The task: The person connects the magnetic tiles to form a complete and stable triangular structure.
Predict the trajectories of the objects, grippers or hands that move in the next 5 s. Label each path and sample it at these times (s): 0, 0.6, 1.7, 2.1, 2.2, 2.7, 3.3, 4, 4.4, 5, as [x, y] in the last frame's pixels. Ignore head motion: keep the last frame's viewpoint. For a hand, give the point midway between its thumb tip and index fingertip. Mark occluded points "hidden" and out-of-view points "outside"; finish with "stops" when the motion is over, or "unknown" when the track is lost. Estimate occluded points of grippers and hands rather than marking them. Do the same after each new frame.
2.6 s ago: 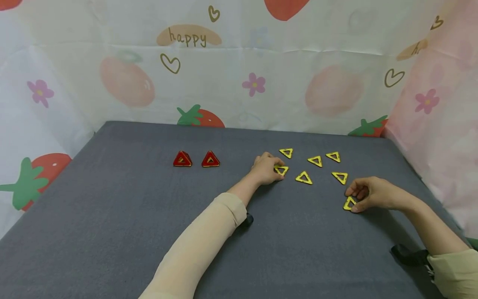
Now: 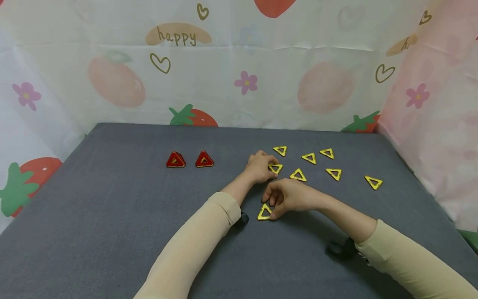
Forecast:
yellow and red triangular magnetic tile: [276, 169] [272, 167] [257, 186] [253, 206] [254, 208] [256, 210] [258, 208] stops
left hand: [273, 167] [269, 165] [254, 180] [248, 199] [249, 201] [252, 201] [256, 203] [257, 205] stops

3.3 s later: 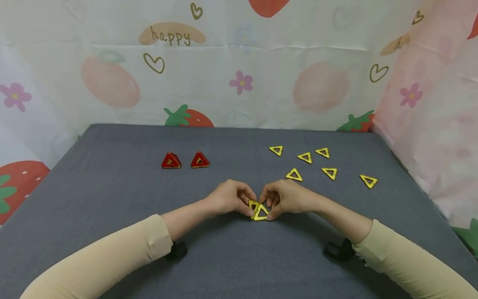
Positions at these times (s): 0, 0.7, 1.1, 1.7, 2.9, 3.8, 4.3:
right hand: [259, 207] [260, 207] [260, 207] [263, 199] [273, 144] [273, 149] [273, 148]

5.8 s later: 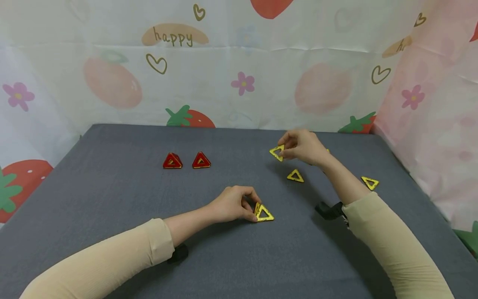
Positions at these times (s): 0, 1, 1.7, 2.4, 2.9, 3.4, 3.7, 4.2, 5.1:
yellow and red triangular magnetic tile: [278, 152] [275, 198] [272, 206] [270, 207] [268, 208] stops
right hand: [274, 151] [270, 192] [268, 201] [265, 203] [263, 205] [262, 205] [261, 206] [261, 206] [267, 192]

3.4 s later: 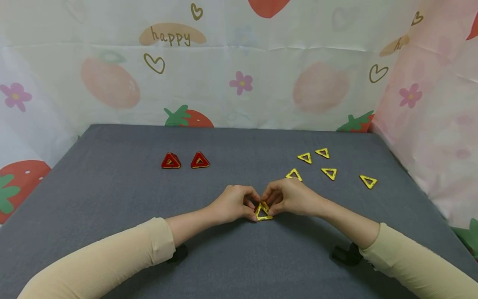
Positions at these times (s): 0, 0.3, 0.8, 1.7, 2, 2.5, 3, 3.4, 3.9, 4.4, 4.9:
right hand: [260, 205] [260, 205] [260, 205] [265, 191] [273, 175] [283, 162] [288, 168] [288, 171] [288, 172] [286, 169] [282, 170]

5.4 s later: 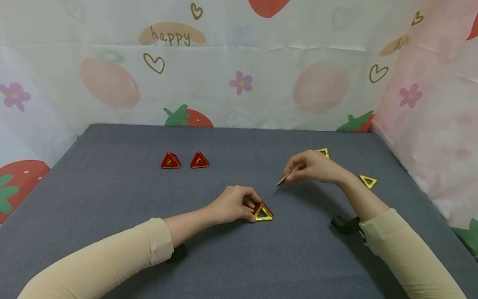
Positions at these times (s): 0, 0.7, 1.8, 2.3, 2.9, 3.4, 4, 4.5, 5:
yellow and red triangular magnetic tile: [263, 215] [263, 215] [263, 215] [261, 217] [261, 218] [261, 218] [261, 218] [257, 214] [237, 203]
yellow and red triangular magnetic tile: [258, 210] [258, 210] [256, 212] [256, 213] [257, 213] [257, 213] [256, 213] [253, 208] [233, 197]
yellow and red triangular magnetic tile: [267, 210] [267, 210] [267, 210] [266, 211] [264, 211] [264, 211] [264, 211] [260, 206] [239, 195]
yellow and red triangular magnetic tile: [285, 179] [268, 200] [261, 214] [260, 215] [260, 216] [260, 217] [260, 217] [256, 212] [236, 201]
left hand: [255, 208] [254, 209] [253, 208] [250, 208] [253, 209] [254, 209] [254, 210] [250, 204] [232, 194]
right hand: [280, 176] [265, 195] [257, 209] [260, 206] [261, 210] [261, 211] [260, 212] [255, 206] [236, 196]

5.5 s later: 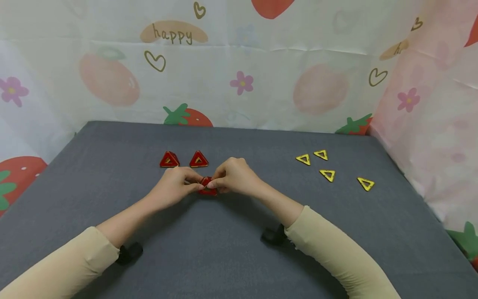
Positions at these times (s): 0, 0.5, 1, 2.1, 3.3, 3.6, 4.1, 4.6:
yellow and red triangular magnetic tile: [208, 190] [175, 185] [158, 186] stops
yellow and red triangular magnetic tile: [204, 184] [172, 179] [155, 180] stops
yellow and red triangular magnetic tile: [210, 183] [178, 177] [161, 178] [162, 181] [166, 183] stops
yellow and red triangular magnetic tile: [207, 188] [174, 182] [158, 183] [159, 185] stops
left hand: [205, 183] [174, 177] [159, 178] [160, 180] [162, 161] [167, 156] [199, 156] [258, 154]
right hand: [209, 185] [179, 179] [163, 179] [164, 180] [230, 160] [272, 151] [314, 160] [319, 172]

